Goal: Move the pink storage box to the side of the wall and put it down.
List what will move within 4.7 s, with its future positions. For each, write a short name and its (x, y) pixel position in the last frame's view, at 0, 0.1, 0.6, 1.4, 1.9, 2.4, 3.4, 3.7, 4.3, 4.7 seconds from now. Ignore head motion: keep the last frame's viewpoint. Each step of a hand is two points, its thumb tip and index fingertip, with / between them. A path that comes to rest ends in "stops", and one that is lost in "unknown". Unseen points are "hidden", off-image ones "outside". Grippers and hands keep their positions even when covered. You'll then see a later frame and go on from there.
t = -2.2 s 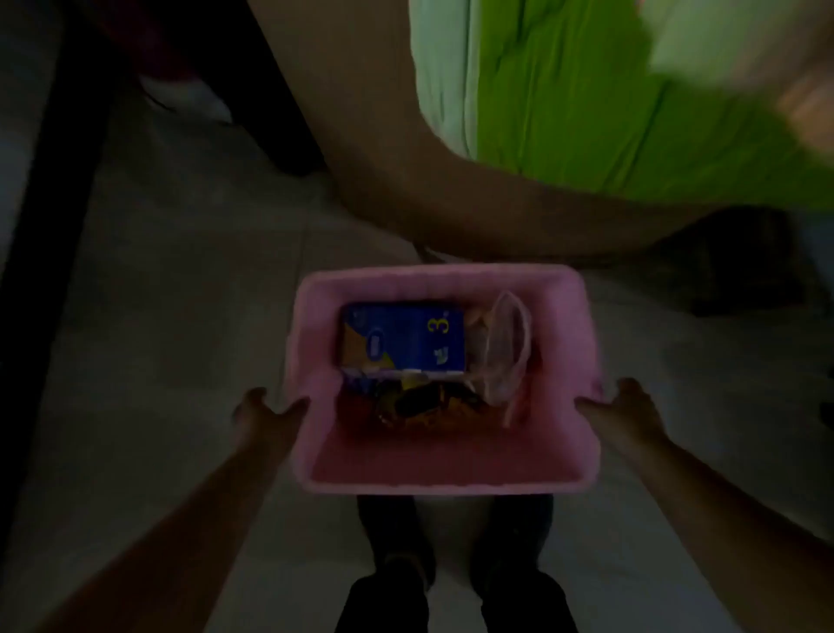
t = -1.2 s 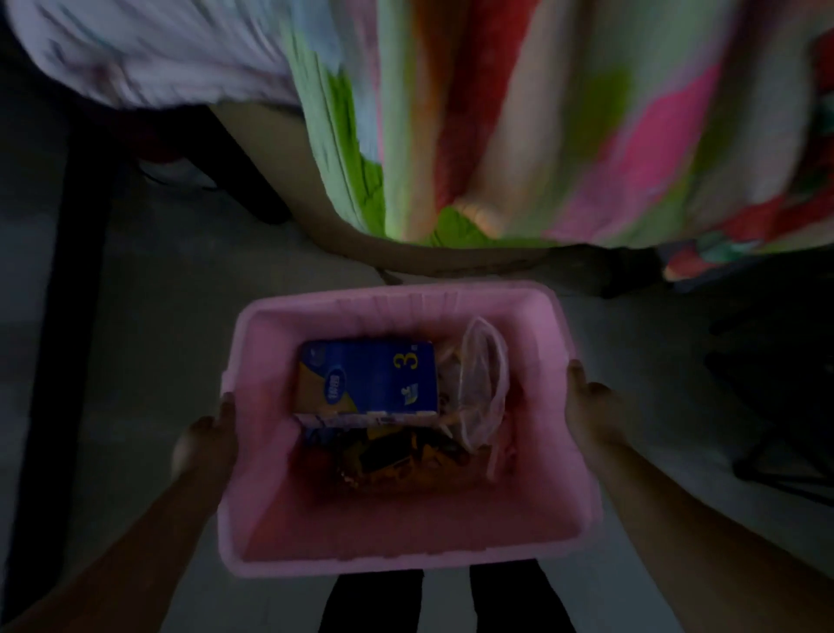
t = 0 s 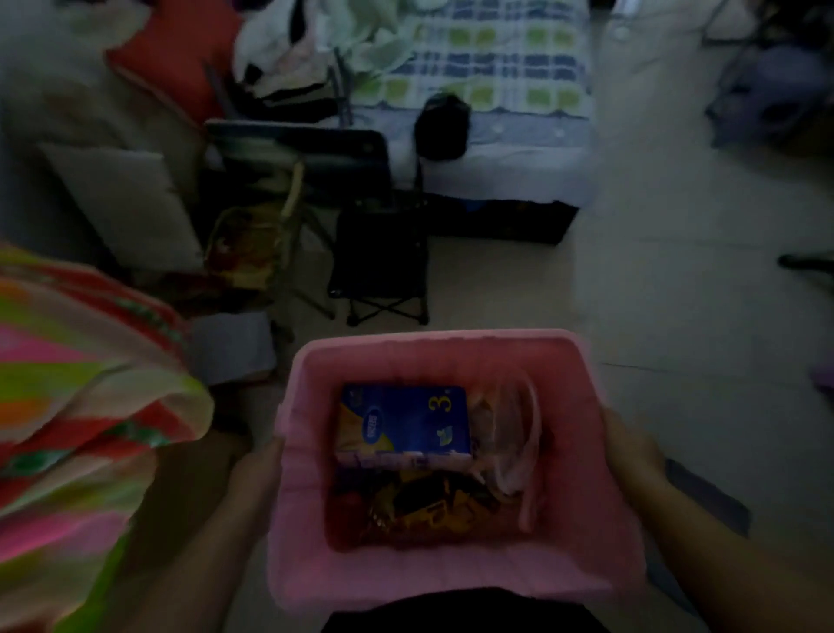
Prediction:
pink plastic storage box: (450, 467) (495, 436) (575, 342) (720, 205) (824, 134) outside outside outside outside outside
left hand: (284, 434)/(292, 449) (341, 388)/(345, 407) (447, 272)/(446, 297) (618, 131)/(600, 153) (701, 79)/(692, 92) (740, 20)/(733, 33) outside outside outside outside
right hand: (605, 407)/(597, 436) (650, 402)/(638, 426) (751, 380)/(720, 428) outside outside outside outside outside outside outside

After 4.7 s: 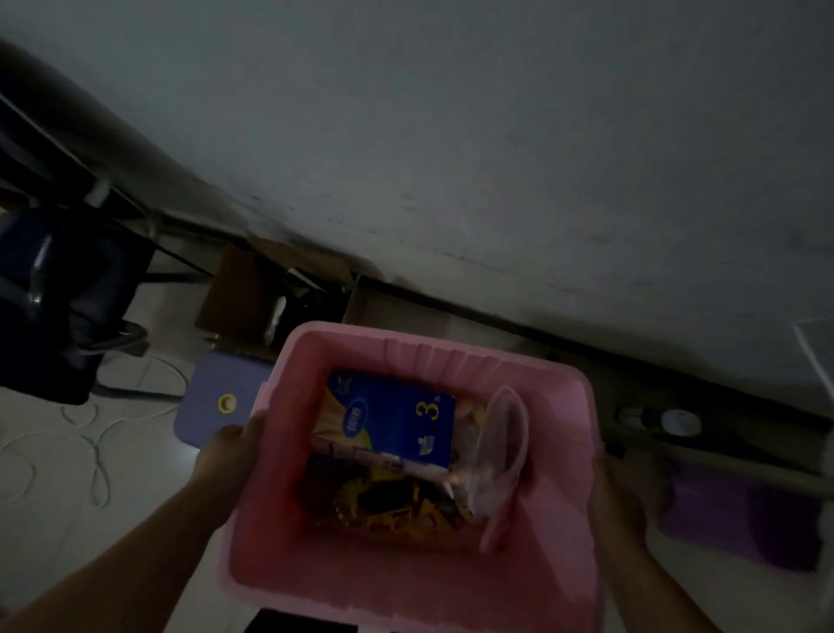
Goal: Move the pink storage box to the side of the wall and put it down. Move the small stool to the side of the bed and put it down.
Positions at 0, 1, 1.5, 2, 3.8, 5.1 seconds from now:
pink plastic storage box: (420, 483) (450, 357) (451, 350) (456, 351) outside hidden
left hand: (259, 407)/(265, 449) (366, 314)/(364, 327) (369, 316)/(364, 325) (379, 328)/(375, 331) outside outside
right hand: (600, 452)/(586, 482) (550, 393)/(557, 393) (543, 364)/(538, 382) (537, 381)/(542, 384) outside outside

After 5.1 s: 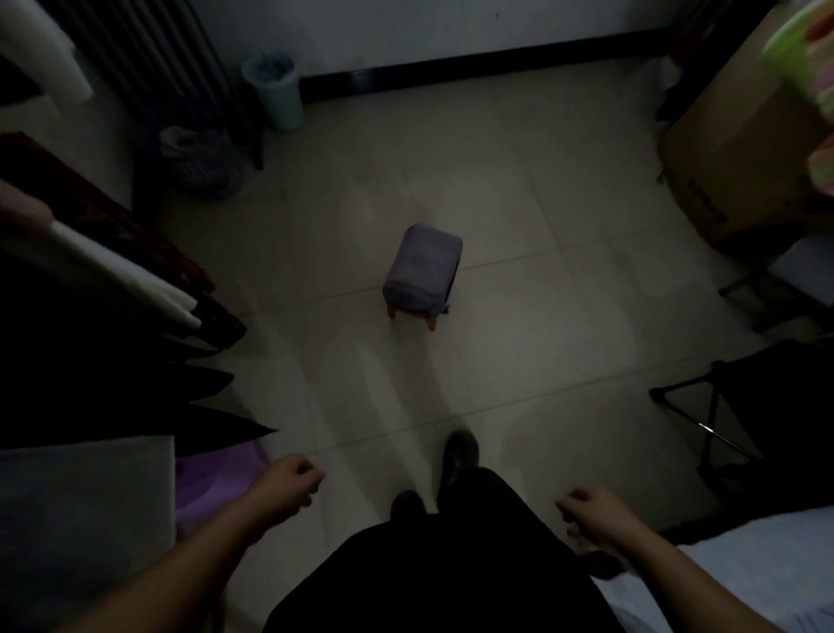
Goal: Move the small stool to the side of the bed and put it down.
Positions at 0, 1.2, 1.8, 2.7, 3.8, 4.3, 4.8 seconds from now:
small wooden stool with purple dotted cushion: (424, 271) (424, 271) (430, 268) (517, 292) hidden (728, 332) (699, 441)
left hand: (318, 476)/(314, 487) (380, 288)/(375, 288) (362, 320)/(358, 322) (368, 239)/(365, 237) (616, 129)/(607, 129) (722, 194)/(718, 192) (723, 316)/(730, 307)
right hand: (563, 512)/(571, 522) (423, 274)/(418, 282) (429, 274)/(417, 285) (541, 265)/(532, 300) unknown

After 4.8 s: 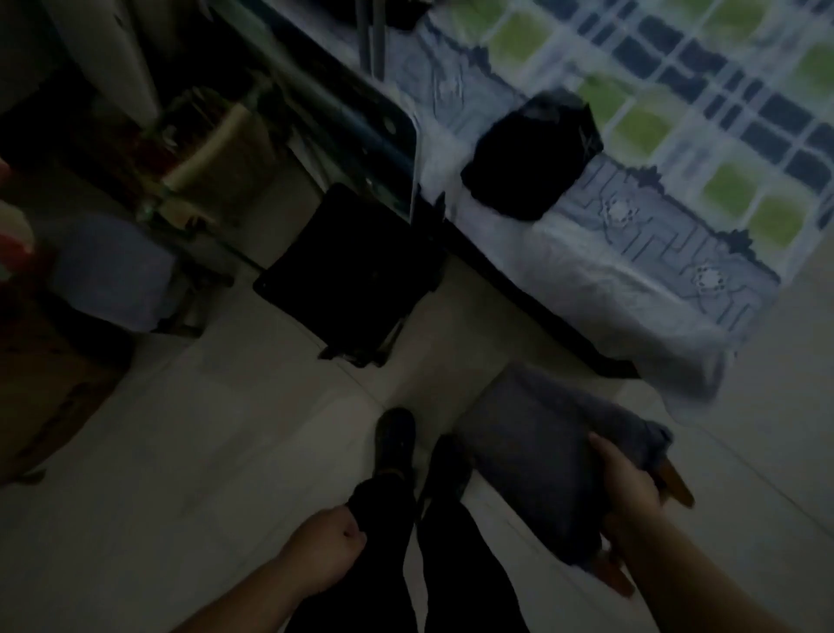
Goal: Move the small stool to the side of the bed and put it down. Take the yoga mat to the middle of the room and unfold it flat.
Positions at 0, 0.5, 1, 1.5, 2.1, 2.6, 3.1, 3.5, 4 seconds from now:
small wooden stool with purple dotted cushion: (560, 459) (487, 344) (493, 346) (505, 355) (500, 353) (500, 353) (500, 353) hidden hidden
left hand: (363, 531)/(351, 546) (394, 430)/(387, 438) (397, 409)/(387, 418) (392, 411)/(386, 420) (362, 520)/(354, 523) outside outside outside outside
right hand: (583, 435)/(577, 450) (518, 338)/(511, 343) (532, 350)/(522, 350) (539, 358)/(545, 375) (492, 495)/(511, 502) (580, 590)/(611, 597) outside outside outside

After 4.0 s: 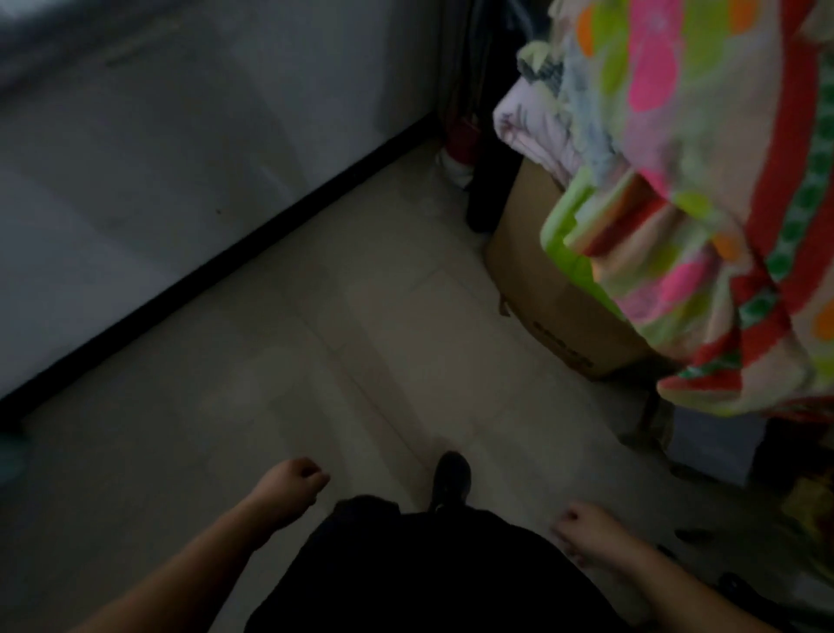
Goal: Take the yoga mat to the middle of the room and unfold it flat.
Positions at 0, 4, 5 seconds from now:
rolled black yoga mat: (493, 150) (497, 167) (458, 176)
left hand: (326, 474)/(322, 488) (504, 76)/(500, 83) (428, 79)/(436, 90)
right hand: (560, 535)/(568, 544) (439, 112)/(435, 128) (337, 110)/(330, 95)

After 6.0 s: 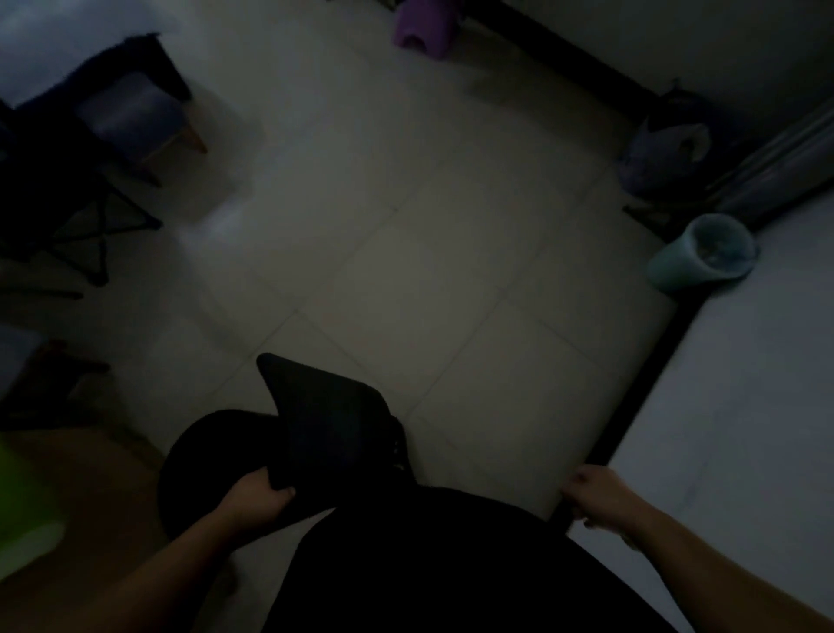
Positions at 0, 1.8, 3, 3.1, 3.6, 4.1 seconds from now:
rolled black yoga mat: (274, 457) (429, 91) (364, 48) (340, 44) (270, 24) (236, 7)
left hand: (294, 488)/(289, 474) (446, 87)/(430, 102) (380, 32)/(377, 55) (360, 27)/(356, 49) (291, 0)/(290, 27) outside/(262, 7)
right hand: (565, 488)/(568, 502) (642, 94)/(647, 87) outside outside outside outside/(232, 10)

